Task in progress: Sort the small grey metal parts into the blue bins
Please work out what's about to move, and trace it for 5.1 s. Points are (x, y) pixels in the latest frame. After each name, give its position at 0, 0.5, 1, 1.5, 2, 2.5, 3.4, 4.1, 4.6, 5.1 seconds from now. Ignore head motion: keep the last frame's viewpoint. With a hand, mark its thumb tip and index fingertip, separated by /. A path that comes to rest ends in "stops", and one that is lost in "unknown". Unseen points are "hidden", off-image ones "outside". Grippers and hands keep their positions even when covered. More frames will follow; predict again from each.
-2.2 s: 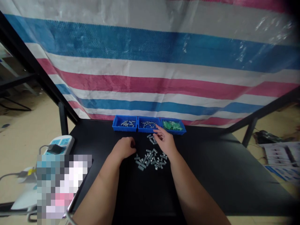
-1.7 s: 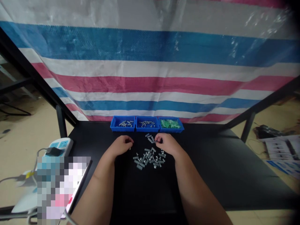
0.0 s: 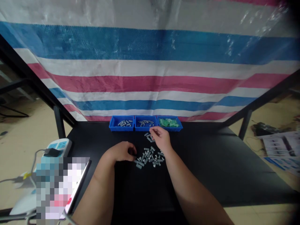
grey metal sleeve: (135, 157) (134, 158) (134, 139) (128, 124) hidden hidden hidden hidden hidden hidden
grey metal sleeve: (137, 162) (137, 162) (137, 162) (137, 162) (137, 162) (137, 163) (138, 161) (136, 155) (135, 149) (122, 124)
small metal screw: hidden hidden (139, 155) (139, 149) (146, 134) (150, 132) hidden hidden hidden hidden
left hand: (134, 159)/(137, 155) (133, 160)/(135, 157) (135, 140)/(135, 140) (127, 127)/(125, 121) (133, 131)/(133, 136) (135, 165)/(138, 159) (137, 164)/(136, 160) (137, 156)/(135, 155) (136, 149)/(135, 147) (124, 126)/(121, 125)
right hand: (150, 130)/(149, 129) (145, 149)/(144, 148) (140, 154)/(140, 156) (140, 150)/(140, 152) (147, 134)/(147, 134) (150, 130)/(150, 132) (151, 139)/(151, 139) (146, 133)/(147, 133) (146, 144)/(144, 143) (149, 155)/(146, 155)

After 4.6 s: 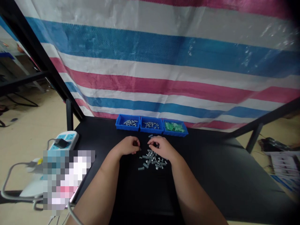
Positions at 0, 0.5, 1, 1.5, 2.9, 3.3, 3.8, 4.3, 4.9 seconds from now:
grey metal sleeve: (140, 149) (129, 123) hidden hidden hidden hidden hidden hidden hidden
grey metal sleeve: hidden (145, 157) (145, 157) (145, 157) (128, 124) hidden hidden hidden hidden
grey metal sleeve: hidden hidden hidden hidden hidden hidden hidden (150, 150) (147, 138)
small metal screw: hidden (150, 154) (151, 147) (155, 137) hidden hidden hidden hidden hidden
small metal screw: hidden hidden hidden hidden (138, 156) (143, 147) (151, 137) hidden hidden
left hand: (141, 150)/(140, 147) (131, 125)/(128, 124) (134, 127)/(132, 124) (141, 137)/(139, 136) (132, 125)/(128, 125) (135, 127)/(133, 123) (142, 139)/(142, 136) (149, 151)/(152, 146) (146, 139)/(146, 138)
right hand: (151, 145)/(148, 144) (153, 157)/(150, 156) (154, 148)/(152, 150) (156, 138)/(156, 138) (139, 157)/(137, 157) (145, 148)/(143, 147) (152, 137)/(152, 138) (160, 132)/(160, 125) (153, 152)/(154, 152)

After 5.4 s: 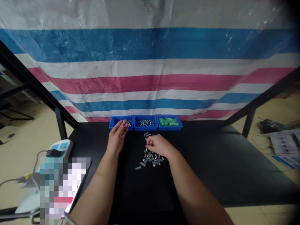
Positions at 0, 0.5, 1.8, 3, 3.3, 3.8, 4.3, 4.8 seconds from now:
grey metal sleeve: hidden hidden hidden hidden hidden (146, 134) (144, 135) (132, 129)
small metal screw: (146, 146) (147, 138) hidden hidden hidden hidden hidden hidden
small metal screw: hidden hidden (149, 150) (147, 144) (148, 142) (151, 130) hidden hidden
left hand: (124, 125)/(122, 121) (131, 129)/(130, 127) (144, 141)/(145, 141) (138, 133)/(137, 130) (140, 136)/(139, 133) (139, 136)/(139, 133) (142, 143)/(145, 137) (135, 129)/(135, 128)
right hand: (148, 146)/(149, 148) (148, 141)/(148, 141) (149, 149)/(149, 149) (149, 145)/(147, 145) (150, 143)/(148, 143) (152, 132)/(150, 130) (149, 138)/(148, 136) (145, 148)/(144, 144)

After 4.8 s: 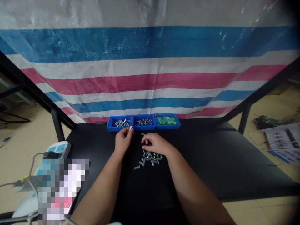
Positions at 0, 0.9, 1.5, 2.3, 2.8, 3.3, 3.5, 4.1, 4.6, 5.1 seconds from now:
grey metal sleeve: (143, 134) (143, 134) (143, 134) (143, 134) (143, 135) (142, 136) (142, 137) (123, 124) hidden hidden
small metal screw: hidden (143, 147) (149, 124) hidden hidden hidden hidden hidden hidden hidden
small metal screw: hidden hidden hidden hidden (143, 154) (142, 151) (142, 151) (142, 151) (145, 133) hidden
left hand: (133, 129)/(133, 128) (133, 130)/(132, 127) (136, 133)/(137, 132) (138, 138)/(139, 136) (140, 140)/(146, 135) (143, 140)/(145, 137) (142, 138)/(144, 138) (125, 126)/(122, 123) (132, 130)/(131, 129) (139, 141)/(142, 140)
right hand: (144, 147)/(142, 144) (144, 147)/(143, 147) (150, 127)/(148, 124) (144, 155)/(142, 155) (145, 154)/(143, 154) (145, 152)/(144, 153) (145, 151)/(145, 152) (144, 153)/(145, 152) (146, 134)/(145, 133) (153, 128)/(158, 114)

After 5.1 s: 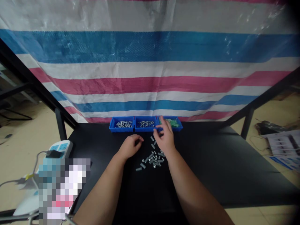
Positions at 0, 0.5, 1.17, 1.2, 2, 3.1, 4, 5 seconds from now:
grey metal sleeve: (143, 165) (143, 165) (143, 165) (143, 165) (143, 165) (143, 165) (135, 133) hidden
small metal screw: hidden hidden hidden hidden hidden hidden (153, 149) (151, 141)
left hand: (141, 142)/(144, 142) (142, 144)/(146, 143) (138, 132)/(136, 132) (136, 131)/(134, 130) (126, 128)/(123, 120) (142, 144)/(142, 143) (137, 135)/(135, 134) (126, 127)/(123, 121)
right hand: (156, 130)/(161, 116) (152, 138)/(151, 135) (144, 144)/(144, 142) (144, 147)/(143, 144) (146, 155)/(143, 155) (152, 131)/(152, 121) (157, 152)/(151, 150) (153, 142)/(151, 141)

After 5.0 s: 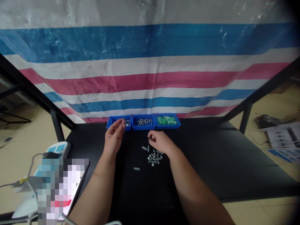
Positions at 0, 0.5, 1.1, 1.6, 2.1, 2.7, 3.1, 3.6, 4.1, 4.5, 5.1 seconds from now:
grey metal sleeve: (144, 148) (144, 148) (145, 148) (129, 129) (122, 123) hidden hidden hidden hidden hidden hidden
grey metal sleeve: (148, 148) (148, 148) (148, 148) (148, 148) (148, 148) (148, 148) (148, 147) (148, 146) (147, 146) (147, 143) (130, 125)
small metal screw: (149, 139) (157, 123) hidden hidden hidden hidden hidden hidden hidden hidden hidden
small metal screw: hidden hidden hidden (153, 148) (150, 142) (157, 123) hidden hidden hidden hidden hidden
small metal screw: hidden hidden hidden hidden hidden hidden hidden (149, 156) (137, 132) (137, 121) hidden
left hand: (123, 127)/(120, 120) (141, 145)/(144, 143) (144, 150)/(145, 147) (131, 129)/(129, 128) (124, 126)/(120, 121) (142, 143)/(145, 141) (148, 158)/(150, 156) (149, 159)/(150, 157) (138, 132)/(136, 132) (138, 121)/(136, 119) (131, 131)/(127, 132)
right hand: (151, 140)/(149, 140) (158, 125)/(157, 122) (152, 140)/(150, 140) (156, 151)/(153, 150) (155, 144)/(152, 145) (159, 126)/(156, 122) (152, 129)/(152, 117) (152, 145)/(148, 144) (151, 147)/(149, 147) (151, 145)/(149, 143) (129, 130)/(128, 124)

